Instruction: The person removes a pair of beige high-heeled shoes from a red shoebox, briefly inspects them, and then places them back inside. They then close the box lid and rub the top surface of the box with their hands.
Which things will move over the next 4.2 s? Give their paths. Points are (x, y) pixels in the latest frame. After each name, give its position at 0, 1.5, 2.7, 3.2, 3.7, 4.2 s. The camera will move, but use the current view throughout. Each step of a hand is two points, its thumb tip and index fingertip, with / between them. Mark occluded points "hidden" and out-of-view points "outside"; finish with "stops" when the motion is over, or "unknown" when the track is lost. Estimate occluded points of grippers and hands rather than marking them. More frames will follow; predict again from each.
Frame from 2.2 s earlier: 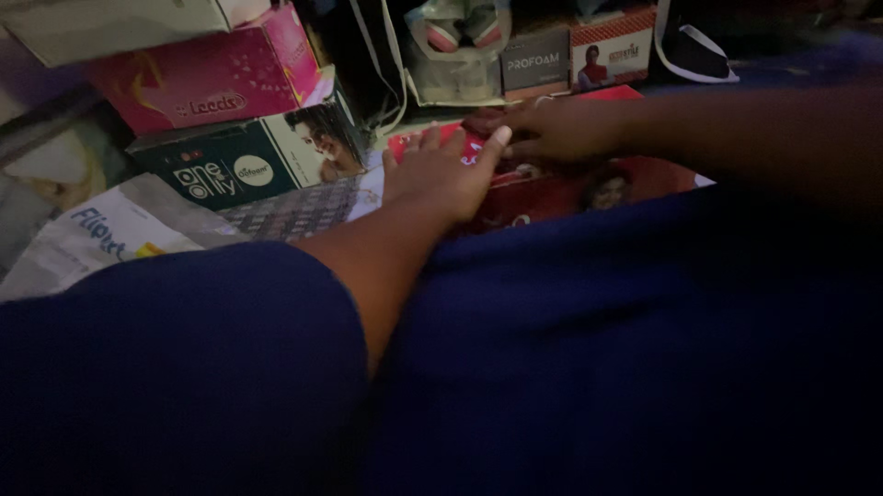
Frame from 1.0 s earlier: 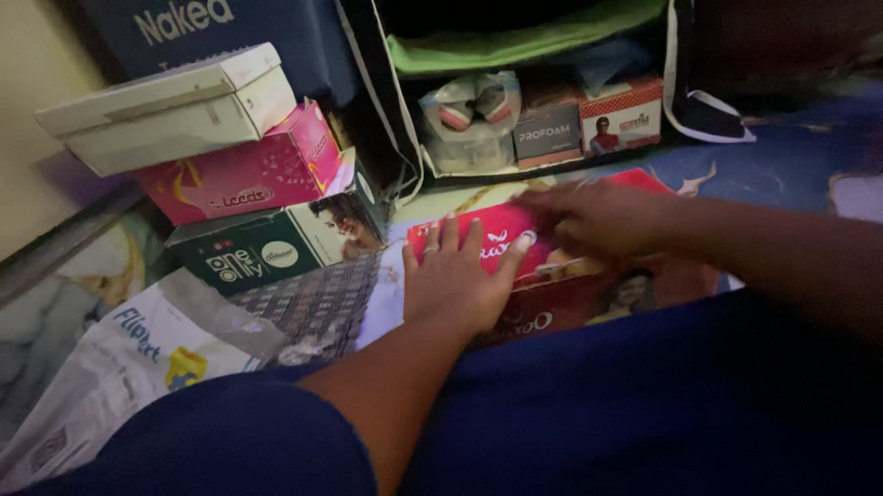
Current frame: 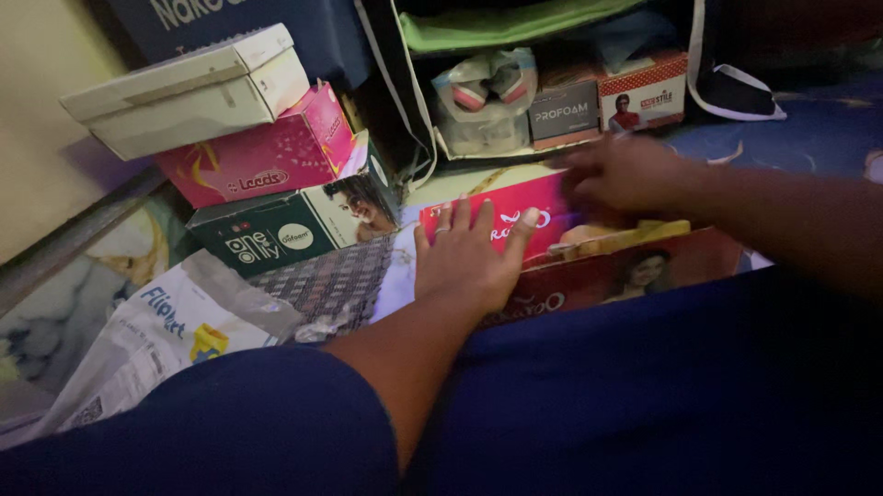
dark maroon cloth: (585, 193) (557, 197) (552, 199) (516, 213) (560, 197) (607, 183)
left hand: (529, 217)/(479, 197) (533, 218)/(483, 196) (533, 215)/(483, 196) (534, 214)/(484, 194) (534, 212)/(477, 183) (495, 187)/(410, 155)
right hand: (578, 192)/(551, 161) (567, 212)/(534, 177) (559, 213)/(534, 187) (534, 231)/(506, 205) (561, 215)/(545, 202) (615, 194)/(604, 157)

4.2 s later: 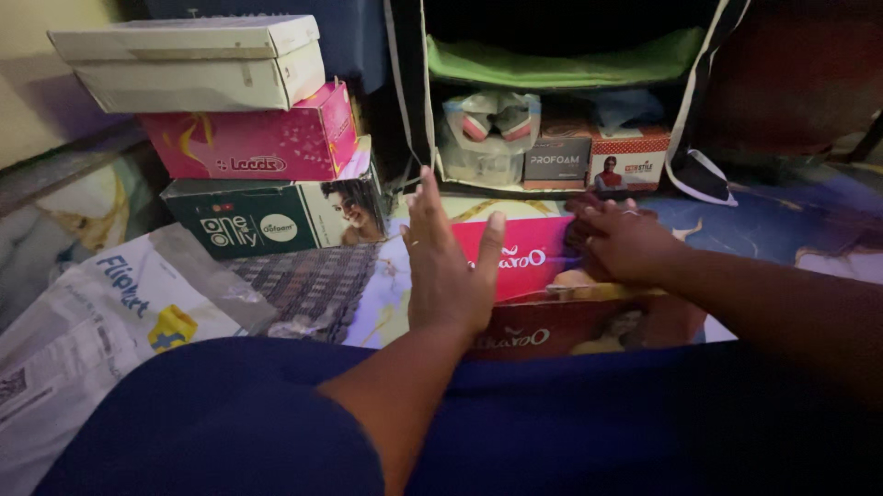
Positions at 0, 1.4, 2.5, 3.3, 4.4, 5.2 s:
dark maroon cloth: (582, 231) (538, 260) (495, 238) (492, 241) (642, 236) (706, 264)
left hand: (498, 218)/(419, 172) (495, 227)/(440, 188) (515, 241)/(458, 205) (513, 236)/(455, 201) (515, 237)/(457, 206) (522, 246)/(462, 220)
right hand: (589, 243)/(582, 207) (539, 276)/(505, 237) (501, 260)/(480, 228) (483, 284)/(455, 241) (642, 222)/(628, 209) (689, 237)/(671, 250)

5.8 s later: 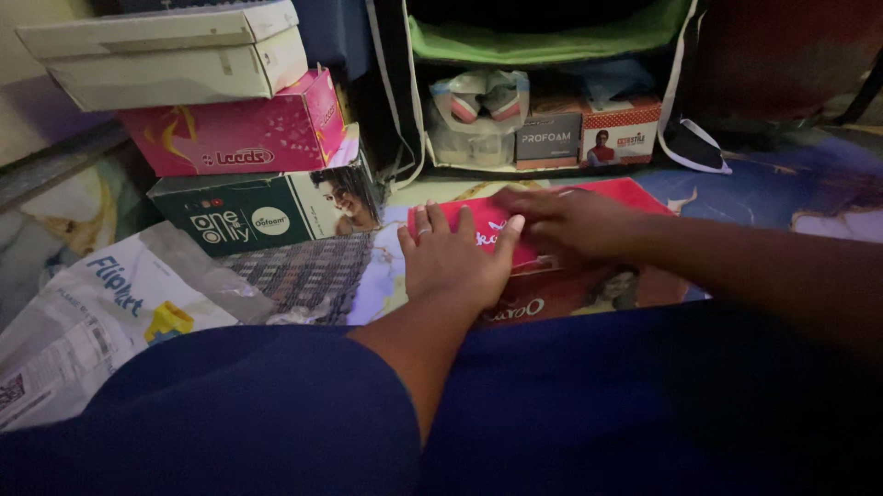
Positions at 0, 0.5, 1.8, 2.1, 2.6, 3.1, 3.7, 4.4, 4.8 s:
dark maroon cloth: (527, 218) (704, 265) (480, 217) (524, 201) (512, 237) (489, 226) (495, 212) (522, 200) (532, 202)
left hand: (518, 223)/(460, 203) (520, 222)/(456, 200) (509, 210)/(447, 166) (514, 202)/(430, 145) (499, 198)/(427, 148) (512, 206)/(447, 167) (502, 230)/(453, 199) (495, 230)/(451, 196) (504, 218)/(452, 199)
right hand: (530, 231)/(497, 201) (686, 233)/(664, 257) (473, 256)/(447, 217) (498, 213)/(485, 178) (513, 250)/(487, 234) (530, 246)/(503, 228) (525, 242)/(498, 214) (533, 221)/(513, 203) (527, 229)/(509, 203)

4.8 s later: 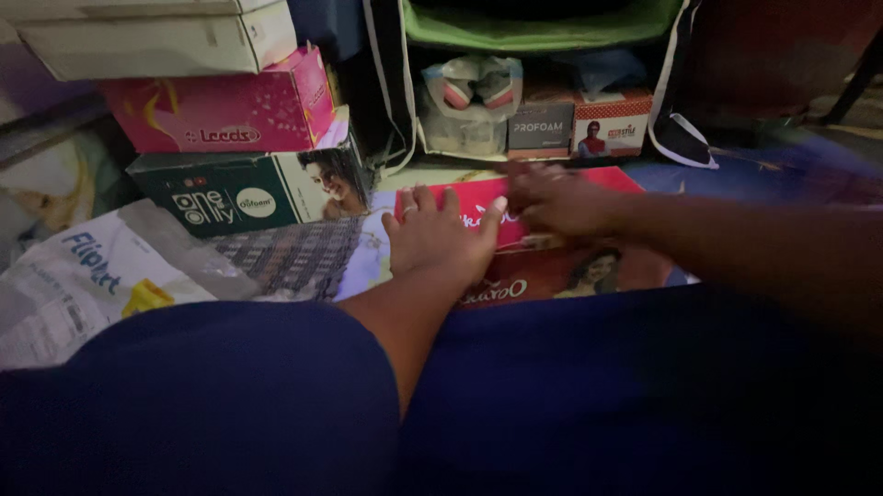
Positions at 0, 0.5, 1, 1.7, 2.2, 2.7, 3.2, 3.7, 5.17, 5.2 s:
dark maroon cloth: (524, 190) (586, 191) (587, 183) (573, 185) (500, 213) (486, 214) (504, 216) (529, 207) (558, 186) (572, 183)
left hand: (496, 204)/(444, 184) (503, 208)/(443, 183) (508, 206)/(446, 182) (505, 194)/(440, 142) (496, 182)/(421, 126) (494, 178)/(424, 124) (497, 182)/(431, 135) (501, 183)/(434, 149) (501, 185)/(425, 145) (501, 185)/(425, 145)
right hand: (518, 217)/(500, 191) (596, 228)/(593, 216) (589, 220)/(579, 210) (573, 196)/(562, 178) (524, 232)/(498, 221) (478, 230)/(452, 212) (519, 226)/(499, 221) (545, 217)/(523, 211) (572, 220)/(549, 196) (591, 224)/(567, 198)

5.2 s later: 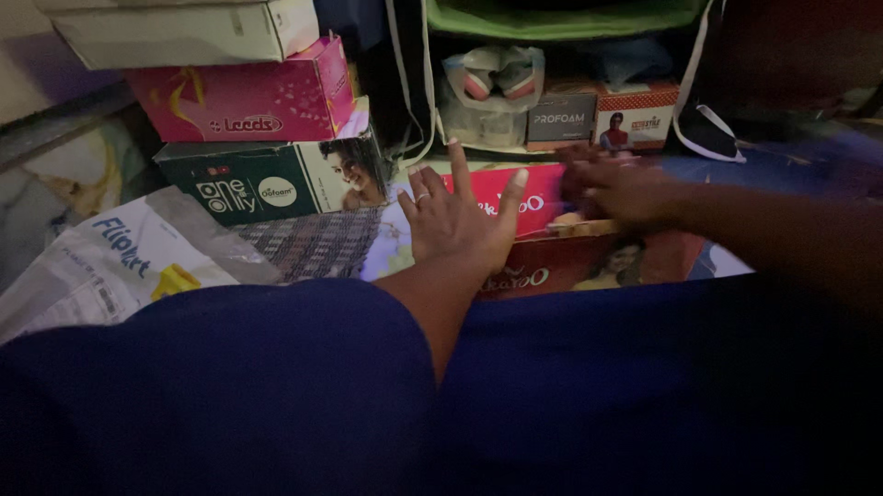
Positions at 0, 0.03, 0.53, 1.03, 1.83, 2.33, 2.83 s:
dark maroon cloth: (579, 182) (594, 179) (539, 183) (505, 206) (585, 180) (578, 181) (488, 179)
left hand: (523, 178)/(448, 138) (523, 178)/(448, 138) (530, 179)/(453, 138) (527, 181)/(456, 143) (535, 197)/(468, 174) (534, 201)/(467, 177) (530, 191)/(469, 176)
right hand: (593, 217)/(570, 193) (613, 221)/(588, 194) (539, 190)/(526, 166) (513, 229)/(488, 216) (589, 183)/(583, 149) (574, 186)/(551, 160) (507, 217)/(486, 190)

